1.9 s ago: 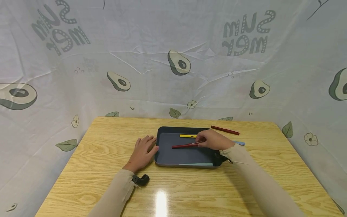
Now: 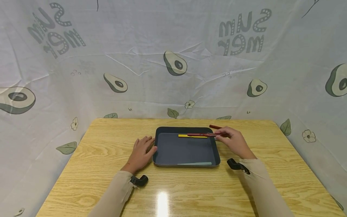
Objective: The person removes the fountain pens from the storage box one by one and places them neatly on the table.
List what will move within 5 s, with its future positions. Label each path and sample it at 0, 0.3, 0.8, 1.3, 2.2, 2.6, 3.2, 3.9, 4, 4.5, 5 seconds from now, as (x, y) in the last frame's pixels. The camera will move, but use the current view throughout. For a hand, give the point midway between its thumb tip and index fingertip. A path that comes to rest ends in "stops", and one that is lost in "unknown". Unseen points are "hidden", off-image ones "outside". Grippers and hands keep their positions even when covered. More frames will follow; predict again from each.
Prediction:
dark red fountain pen: (204, 134) (207, 134) (216, 133) (225, 132) (229, 134) (228, 135) (231, 137) stops
right hand: (218, 135) (221, 136) (229, 135) (239, 134) (242, 135) (240, 136) (241, 131) (219, 132) (217, 132) (208, 132) (201, 136)

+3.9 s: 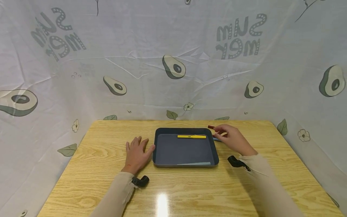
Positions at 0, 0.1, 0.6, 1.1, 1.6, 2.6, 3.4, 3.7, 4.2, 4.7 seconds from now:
yellow fountain pen: (192, 137) (192, 137) (192, 137) (191, 136) (189, 137) (188, 141) (181, 138) (180, 137) (181, 137) (190, 133)
right hand: (217, 132) (215, 132) (206, 133) (200, 137) (200, 139) (200, 140) (194, 137) (193, 136) (194, 135) (203, 133)

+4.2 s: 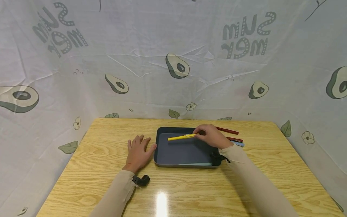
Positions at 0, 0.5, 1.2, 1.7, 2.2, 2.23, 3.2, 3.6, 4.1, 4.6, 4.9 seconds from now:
yellow fountain pen: (184, 137) (192, 133) (207, 132) (216, 131) (226, 130) (227, 130) (229, 133) stops
right hand: (197, 136) (206, 134) (221, 135) (230, 133) (239, 132) (240, 132) (239, 134) (239, 136) (237, 133) (226, 132) (222, 136)

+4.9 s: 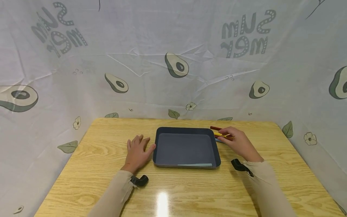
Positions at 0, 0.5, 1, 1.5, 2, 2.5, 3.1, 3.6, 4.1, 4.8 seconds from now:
pale teal fountain pen: (195, 165) (195, 165) (195, 165) (195, 165) (195, 165) (194, 166) (190, 163) (188, 156) (189, 150) (191, 147)
right hand: (221, 136) (219, 138) (216, 139) (205, 148) (199, 162) (200, 166) (198, 164) (195, 157) (196, 148) (199, 146)

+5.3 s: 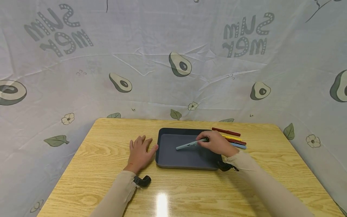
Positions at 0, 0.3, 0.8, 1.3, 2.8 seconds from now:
pale teal fountain pen: (192, 143) (192, 143) (194, 140) (197, 139) (233, 127)
right hand: (200, 143) (200, 142) (202, 139) (206, 138) (241, 127)

